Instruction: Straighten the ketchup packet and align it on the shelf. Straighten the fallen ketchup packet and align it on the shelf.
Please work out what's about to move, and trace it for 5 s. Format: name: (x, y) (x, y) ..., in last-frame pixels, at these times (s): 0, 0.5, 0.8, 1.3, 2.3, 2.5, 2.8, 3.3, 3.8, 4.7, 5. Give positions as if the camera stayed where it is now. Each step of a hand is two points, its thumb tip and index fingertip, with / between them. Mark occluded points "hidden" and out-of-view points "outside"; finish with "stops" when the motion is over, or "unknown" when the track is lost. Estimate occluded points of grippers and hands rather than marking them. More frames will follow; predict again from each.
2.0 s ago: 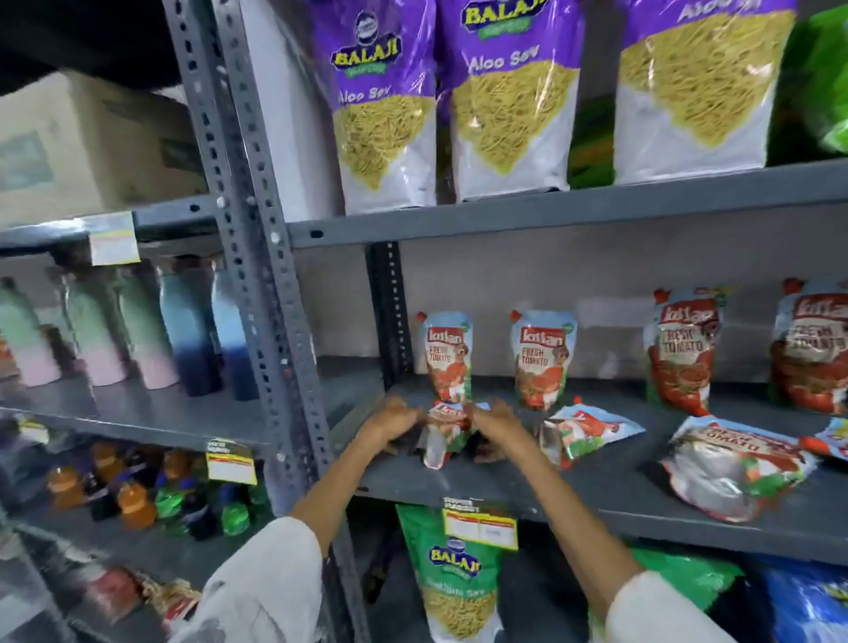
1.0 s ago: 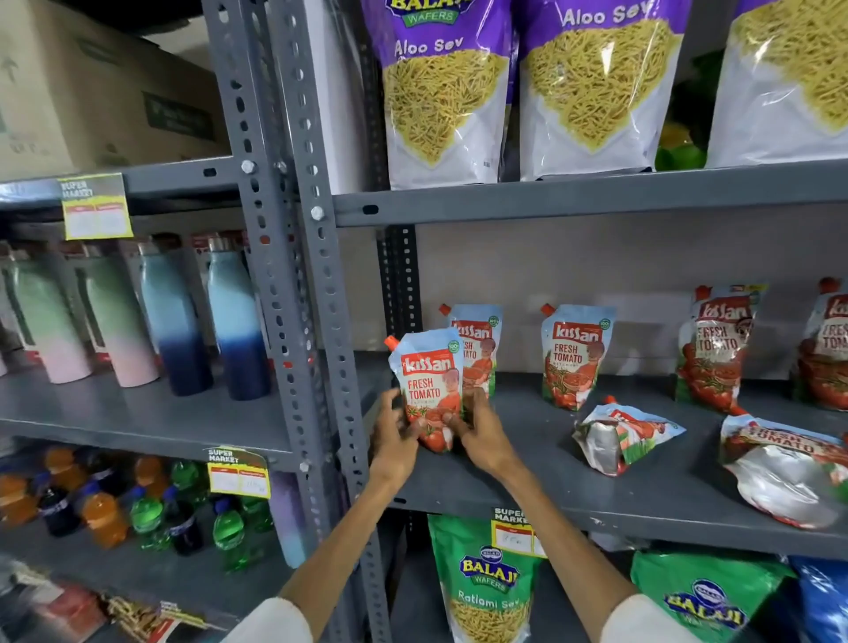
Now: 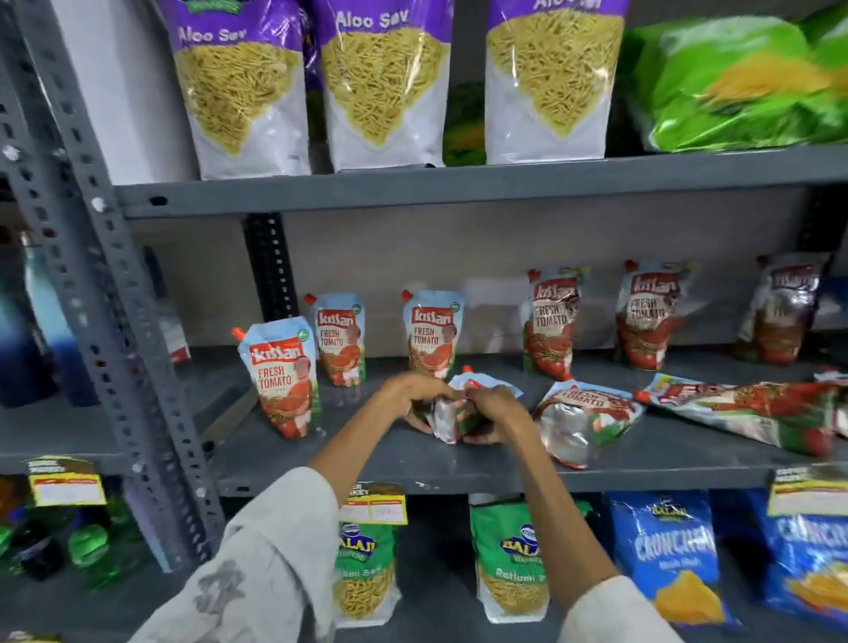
small Kissan ketchup pouch: (464, 404) (423, 310) (403, 376) stops
large Kissan ketchup pouch: (584, 419) (584, 419) (584, 419) (584, 419) (579, 343) (553, 340) (545, 363) stops
large Kissan ketchup pouch: (749, 410) (749, 410) (749, 410) (749, 410) (749, 410) (749, 410) (749, 410) (749, 410) (727, 401) (680, 351) (677, 351)
left hand: (464, 403)/(451, 404) (430, 356)/(403, 317) (402, 421)/(379, 381) (480, 383)/(465, 373) (588, 376)/(551, 345) (567, 378)/(528, 342) (556, 402)/(514, 371) (700, 400)/(671, 396) (769, 389)/(720, 391) (724, 370)/(696, 343) (832, 359)/(813, 363)
right hand: (459, 392)/(460, 400) (434, 345)/(444, 311) (407, 406)/(427, 366) (547, 350)/(550, 351) (603, 355)/(605, 321) (572, 352)/(580, 313) (564, 373)/(564, 343) (718, 352)/(716, 359) (758, 382)/(764, 383) (758, 351)/(758, 343) outside

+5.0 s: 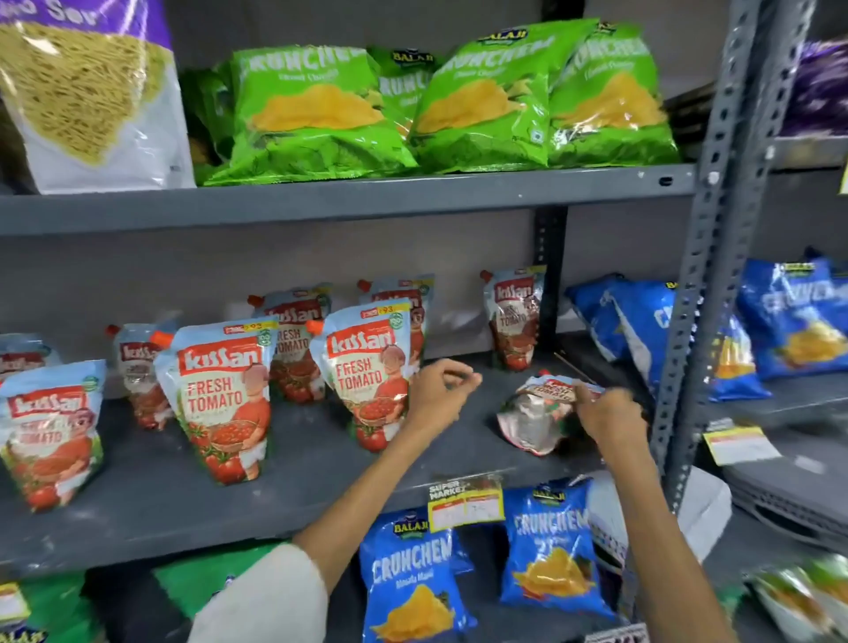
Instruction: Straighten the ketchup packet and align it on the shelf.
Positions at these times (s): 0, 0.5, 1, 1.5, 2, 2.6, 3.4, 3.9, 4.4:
large Kissan ketchup pouch: (367, 373) (367, 373) (367, 373) (367, 373) (367, 373) (367, 373) (391, 371) (420, 366) (424, 368)
large Kissan ketchup pouch: (546, 411) (537, 401) (477, 366) (495, 364) (549, 352) (558, 353) stops
left hand: (480, 374)/(472, 377) (546, 401)/(532, 403) (508, 402)/(463, 373) (520, 419)/(485, 376) (569, 408)/(538, 370) (451, 413)/(430, 390) (386, 422)/(366, 396) (418, 416)/(395, 388) (284, 429)/(275, 412)
right hand: (580, 383)/(606, 402) (555, 387)/(545, 380) (506, 374)/(508, 356) (519, 399)/(517, 368) (565, 386)/(570, 361) (467, 400)/(472, 371) (407, 416)/(415, 381) (436, 411)/(449, 374) (315, 420)/(322, 380)

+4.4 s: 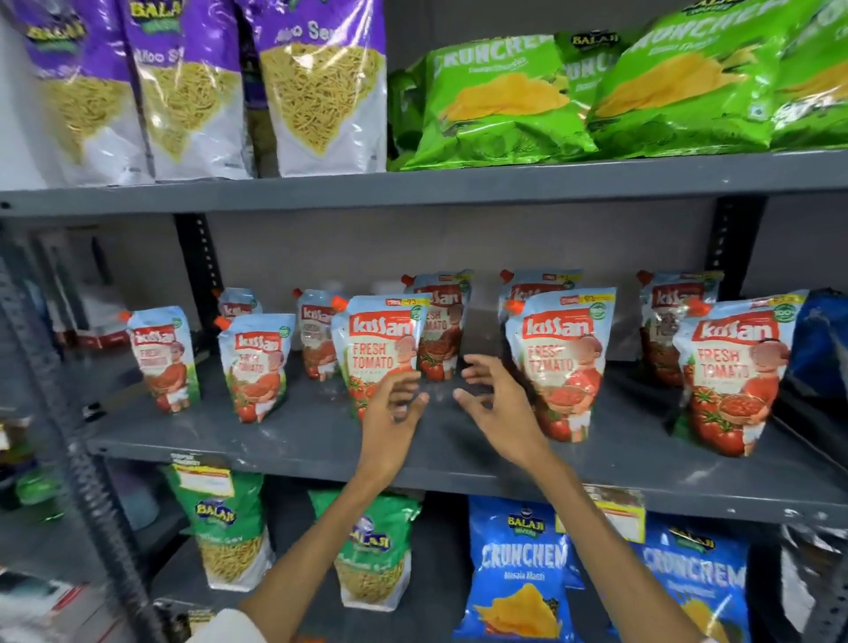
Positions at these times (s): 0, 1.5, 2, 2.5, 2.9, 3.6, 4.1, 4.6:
small Kissan ketchup pouch: (163, 358) (163, 358) (163, 358) (163, 358) (163, 358) (163, 358) (175, 359) (189, 357)
small Kissan ketchup pouch: (256, 365) (256, 365) (256, 365) (264, 368) (301, 369) stops
left hand: (426, 396)/(419, 379) (395, 404)/(381, 373) (227, 390)/(220, 368) (239, 407)/(244, 386) (274, 407)/(278, 384) (152, 387)/(134, 369) (163, 383)/(165, 369) (170, 383)/(167, 365)
right hand: (456, 393)/(465, 358) (431, 398)/(456, 386) (265, 392)/(284, 373) (247, 396)/(269, 373) (289, 400)/(311, 380) (178, 385)/(183, 375) (167, 394)/(193, 367) (178, 396)/(214, 374)

